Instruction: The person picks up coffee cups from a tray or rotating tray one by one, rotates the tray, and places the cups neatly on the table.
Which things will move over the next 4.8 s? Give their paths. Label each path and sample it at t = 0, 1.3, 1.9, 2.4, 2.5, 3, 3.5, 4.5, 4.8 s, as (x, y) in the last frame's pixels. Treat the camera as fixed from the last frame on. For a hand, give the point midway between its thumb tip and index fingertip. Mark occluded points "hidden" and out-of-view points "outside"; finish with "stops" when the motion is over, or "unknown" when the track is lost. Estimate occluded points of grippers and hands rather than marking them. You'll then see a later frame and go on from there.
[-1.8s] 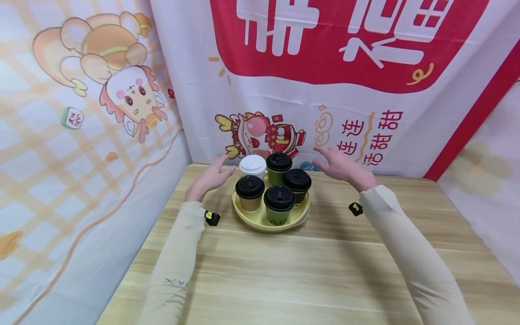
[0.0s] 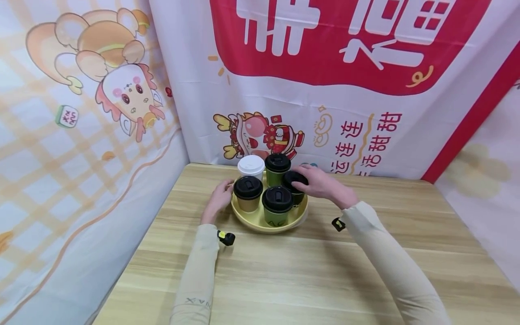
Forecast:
black coffee cup with white lettering: (295, 186) (295, 184) (303, 176) (317, 176) (321, 178) (350, 186) (377, 189) (412, 195) (425, 194)
right hand: (287, 177) (286, 178) (298, 166) (313, 165) (317, 167) (348, 174) (375, 176) (412, 182) (426, 183)

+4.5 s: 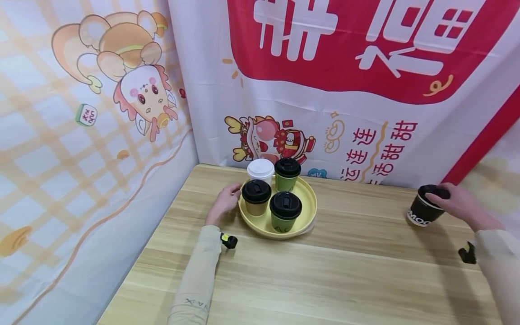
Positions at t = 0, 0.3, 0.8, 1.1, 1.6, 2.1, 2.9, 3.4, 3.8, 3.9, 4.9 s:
black coffee cup with white lettering: (427, 206) (442, 206) (443, 208) (446, 210) (455, 211) stops
right hand: (427, 192) (441, 194) (442, 196) (447, 200) (442, 181) (411, 174) (353, 173) (334, 177) (319, 185) (317, 186) (307, 195)

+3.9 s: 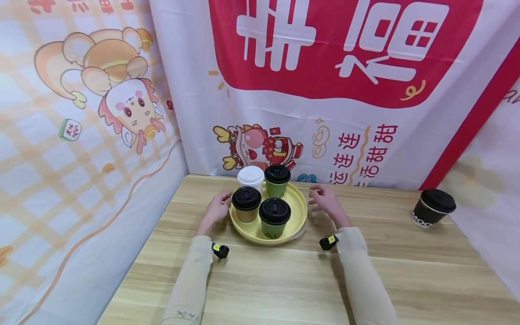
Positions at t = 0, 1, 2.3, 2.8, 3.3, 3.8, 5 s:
right hand: (306, 190) (297, 200) stops

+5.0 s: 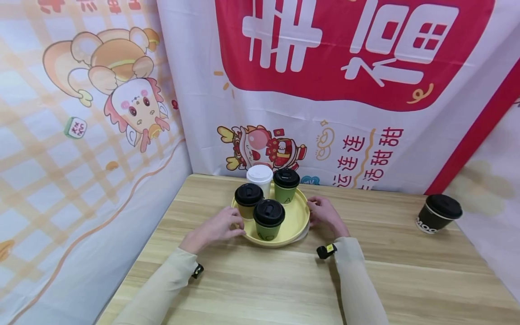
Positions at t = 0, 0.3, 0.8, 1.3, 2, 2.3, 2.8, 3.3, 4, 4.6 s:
left hand: (240, 233) (243, 233) (251, 236) (252, 238) (242, 234) (237, 230) (238, 232) (245, 239) stops

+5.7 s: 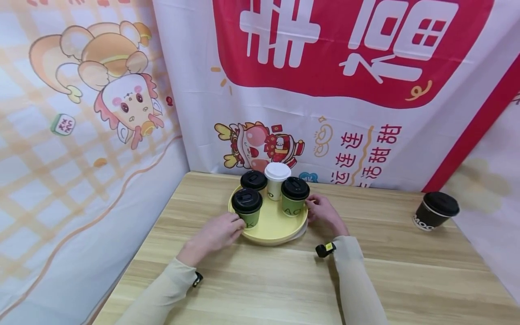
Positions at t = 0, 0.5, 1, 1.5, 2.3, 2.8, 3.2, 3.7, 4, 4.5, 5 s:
left hand: (240, 230) (254, 234) (255, 238) (250, 238) (243, 234) (253, 238) (252, 238) (246, 235) (247, 229) (252, 209) (232, 184)

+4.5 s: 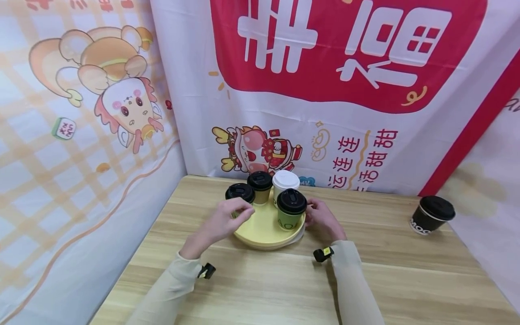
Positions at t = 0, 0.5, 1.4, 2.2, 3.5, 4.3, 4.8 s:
left hand: (249, 212) (230, 187) (212, 181) (224, 193) (226, 197) stops
right hand: (298, 207) (298, 206) (298, 206) (298, 207) (309, 196) (299, 185) (284, 192)

